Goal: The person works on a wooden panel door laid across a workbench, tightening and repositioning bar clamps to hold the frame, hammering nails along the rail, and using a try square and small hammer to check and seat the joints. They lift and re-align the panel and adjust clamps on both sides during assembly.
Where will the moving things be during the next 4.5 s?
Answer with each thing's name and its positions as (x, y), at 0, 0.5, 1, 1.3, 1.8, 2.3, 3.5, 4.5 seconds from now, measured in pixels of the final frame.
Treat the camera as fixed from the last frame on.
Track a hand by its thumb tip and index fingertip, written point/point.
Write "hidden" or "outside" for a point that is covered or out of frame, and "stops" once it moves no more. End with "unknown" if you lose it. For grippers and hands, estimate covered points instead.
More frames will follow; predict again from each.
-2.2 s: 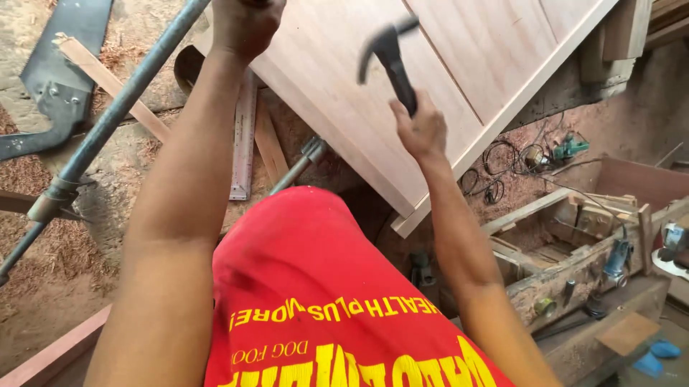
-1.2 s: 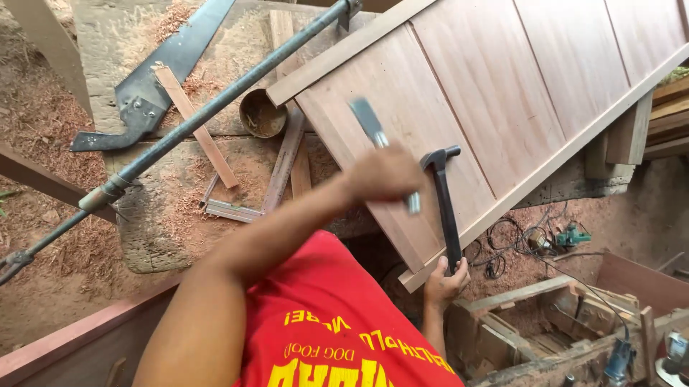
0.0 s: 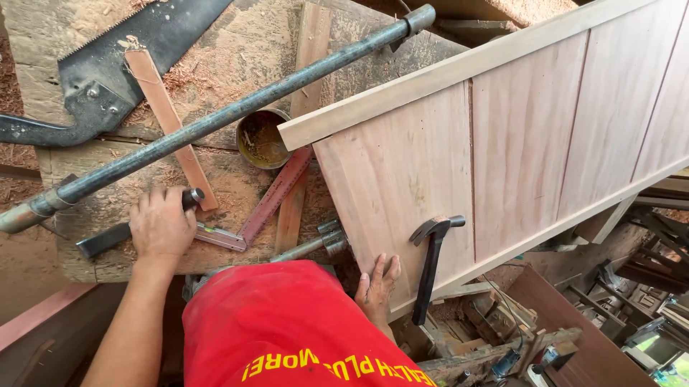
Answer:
black-handled chisel: (138, 226) (139, 219) (144, 211) (144, 194) (134, 190) (83, 145) stops
wooden panel door: (538, 145) (538, 145) (538, 145) (538, 145) (538, 145) (538, 145) (523, 104) (545, 122)
left hand: (190, 211)/(181, 191) (177, 219)/(175, 191) (147, 243)/(133, 222) (133, 237)/(123, 217) (145, 249)/(118, 234) (239, 253)/(231, 238) (287, 273)/(276, 243) (312, 253)/(303, 247)
right hand: (364, 274)/(384, 254) (365, 273)/(383, 254) (365, 275)/(383, 257) (373, 294)/(398, 276) (388, 322)/(410, 316) (402, 304)/(383, 300) (398, 257)/(374, 241) (402, 264)/(378, 236)

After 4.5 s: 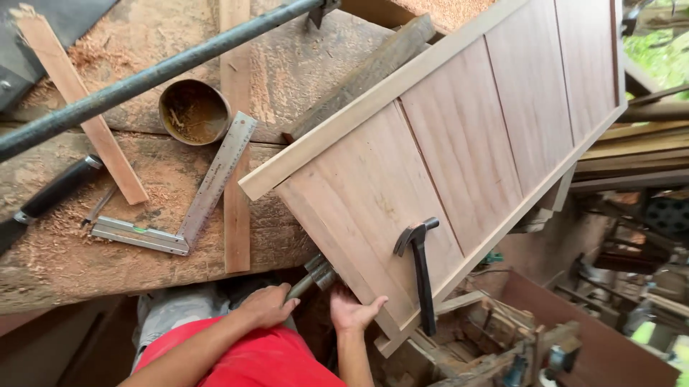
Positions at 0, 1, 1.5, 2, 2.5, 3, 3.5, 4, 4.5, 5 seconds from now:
wooden panel door: (490, 145) (478, 138) (476, 142) (472, 142) (484, 144) (474, 136) (477, 139) (457, 146) (468, 155) (470, 161)
steel bar clamp with straight rod end: (309, 279) (310, 301) stops
weathered wood block with saw cuts: (361, 82) (321, 82) (244, 159) (264, 160) (260, 187) (297, 102) (351, 48) (344, 63) stops
thick brown wood block: hidden (333, 89) (333, 89) (333, 89) (333, 89) (333, 89) (333, 89) (332, 95) (333, 133) (278, 212)
left hand: (296, 300)/(284, 295) (281, 150)/(263, 130) (200, 245)/(183, 233) (219, 243)/(200, 209) (198, 272)/(183, 236) (248, 174)/(235, 137) (305, 91)/(308, 63) (292, 130)/(349, 110) (266, 168)/(278, 110) (263, 237)/(237, 181)
right hand: (389, 296)/(360, 271) (397, 300)/(370, 285) (387, 299)/(359, 278) (382, 293)/(358, 271) (403, 296)/(378, 276) (400, 294)/(374, 281) (396, 293)/(371, 283) (383, 295)/(360, 286) (392, 305)/(367, 290) (384, 308)/(357, 288)

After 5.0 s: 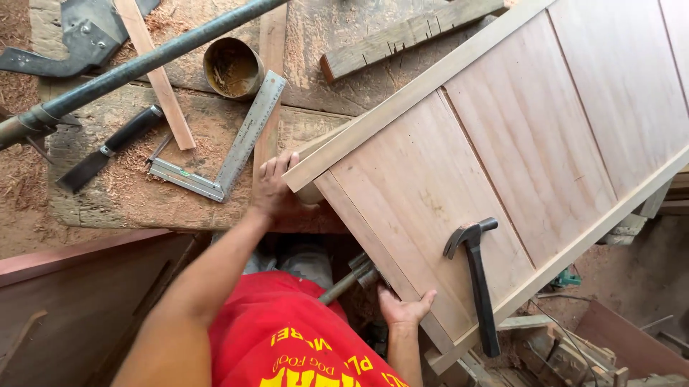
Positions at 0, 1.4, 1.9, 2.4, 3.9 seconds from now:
black claw hammer: (478, 282) (478, 282) (478, 282) (478, 282) (461, 270)
wooden panel door: (549, 140) (514, 132) (519, 134) (540, 134) (493, 217)
left hand: (318, 205)/(296, 150) (341, 200)/(331, 191) (349, 188)/(335, 191) (352, 184)/(345, 184) (196, 184)/(187, 177)
right hand: (435, 289)/(409, 267) (413, 272)/(390, 248) (407, 265)/(383, 247) (412, 266)/(400, 259) (446, 273)/(466, 268)

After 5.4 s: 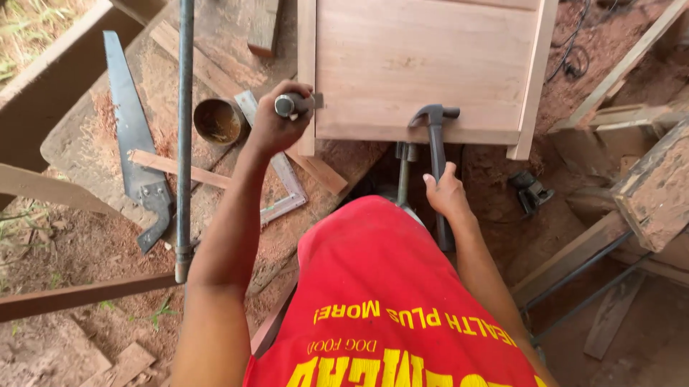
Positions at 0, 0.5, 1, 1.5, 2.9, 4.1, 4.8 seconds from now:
black claw hammer: (438, 167) (435, 163) (434, 162) (433, 157) (339, 190) (343, 194) (412, 119)
black-handled chisel: (293, 104) (316, 91) (324, 85) (321, 77) (308, 89) (264, 81) (246, 221)
left hand: (310, 109)/(306, 94) (316, 100)/(320, 81) (319, 96)/(325, 78) (316, 90)/(319, 76) (313, 102)/(315, 85) (278, 92)/(270, 78) (271, 210)/(271, 191)
right hand: (427, 175)/(448, 165) (423, 174)/(443, 162) (422, 175)/(440, 163) (422, 170)/(427, 162) (330, 179)/(329, 185) (334, 187)/(335, 197) (406, 148)/(420, 125)

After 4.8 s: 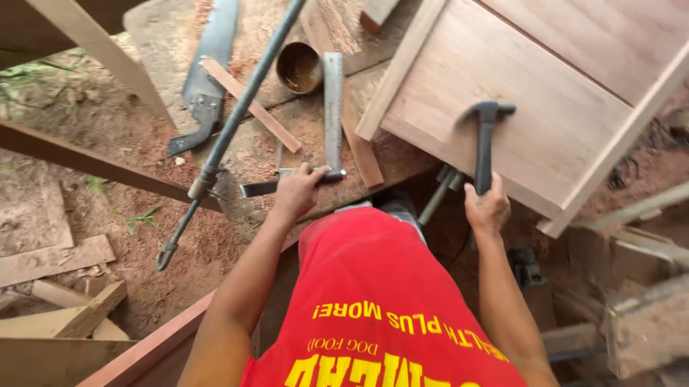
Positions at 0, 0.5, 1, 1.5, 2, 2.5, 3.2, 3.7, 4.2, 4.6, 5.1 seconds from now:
black claw hammer: (484, 156) (486, 165) (473, 164) stops
black-handled chisel: (291, 183) (280, 163) stops
metal try square: (333, 134) (333, 132) (313, 105) (304, 109) (292, 117) (295, 131) (279, 119) stops
long flat wooden strip: (347, 108) (347, 108) (326, 90) (343, 131) (398, 242) (523, 147) (530, 73) (547, 75) (545, 68) (545, 64) (556, 44)
left hand: (316, 183)/(325, 165) (317, 167)/(326, 147) (328, 127)/(308, 106) (319, 129)/(302, 110) (313, 133)/(288, 115) (310, 146)/(282, 129) (284, 192)/(260, 178) (329, 166)/(312, 147) (377, 150)/(361, 127) (373, 167)/(354, 145) (356, 173)/(334, 153)
right hand: (467, 181)/(491, 164) (470, 215)/(498, 200) (349, 188)/(362, 155) (377, 228)/(389, 200) (414, 322)/(435, 318) (511, 250)/(537, 243) (570, 162)/(589, 142) (572, 175)/(604, 152) (568, 170)/(597, 149) (566, 163)/(597, 143) (574, 154)/(618, 135)

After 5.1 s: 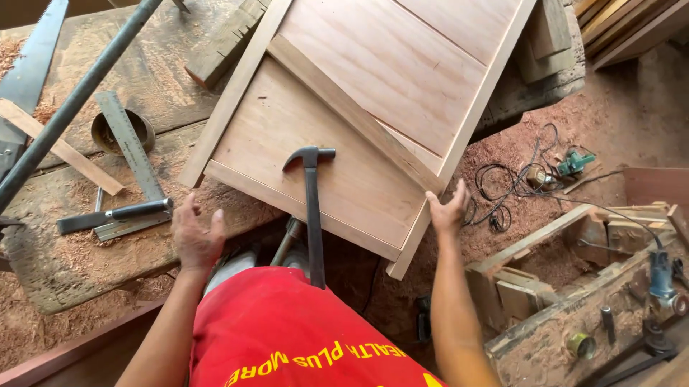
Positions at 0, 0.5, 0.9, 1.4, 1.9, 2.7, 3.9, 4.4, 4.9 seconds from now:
black claw hammer: (313, 210) (324, 183) (385, 301) (426, 324) (460, 299) (487, 257) (483, 256) (471, 257) (477, 258)
long flat wooden strip: (356, 115) (356, 115) (401, 118) (393, 117) (400, 130) (397, 98) (396, 103) (398, 97) (402, 99)
left hand: (219, 212)/(192, 191) (247, 198)/(233, 178) (408, 166)/(430, 141) (388, 167)/(410, 153) (389, 164)/(405, 142) (395, 158)/(410, 127) stops
right hand: (425, 195)/(453, 179) (321, 212)/(339, 190) (365, 326)/(379, 312) (404, 328)/(408, 327) (442, 300)/(452, 286) (458, 263)/(471, 259) (453, 261)/(469, 259) (450, 260)/(465, 259) (455, 256)/(468, 257)

